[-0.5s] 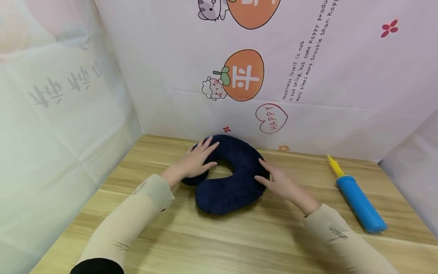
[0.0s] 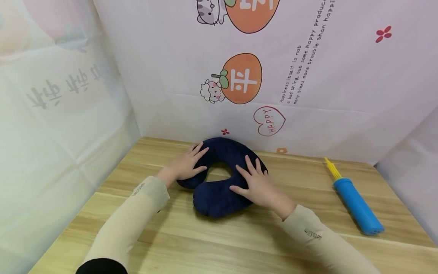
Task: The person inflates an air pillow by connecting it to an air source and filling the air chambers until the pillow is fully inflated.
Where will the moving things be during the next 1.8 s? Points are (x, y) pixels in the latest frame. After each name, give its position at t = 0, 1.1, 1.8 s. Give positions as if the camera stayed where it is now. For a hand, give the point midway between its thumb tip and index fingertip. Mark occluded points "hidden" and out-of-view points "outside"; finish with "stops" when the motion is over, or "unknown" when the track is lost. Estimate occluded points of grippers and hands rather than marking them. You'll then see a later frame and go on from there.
left hand: (212, 158) (218, 167) (220, 167)
right hand: (238, 176) (258, 183) (264, 171)

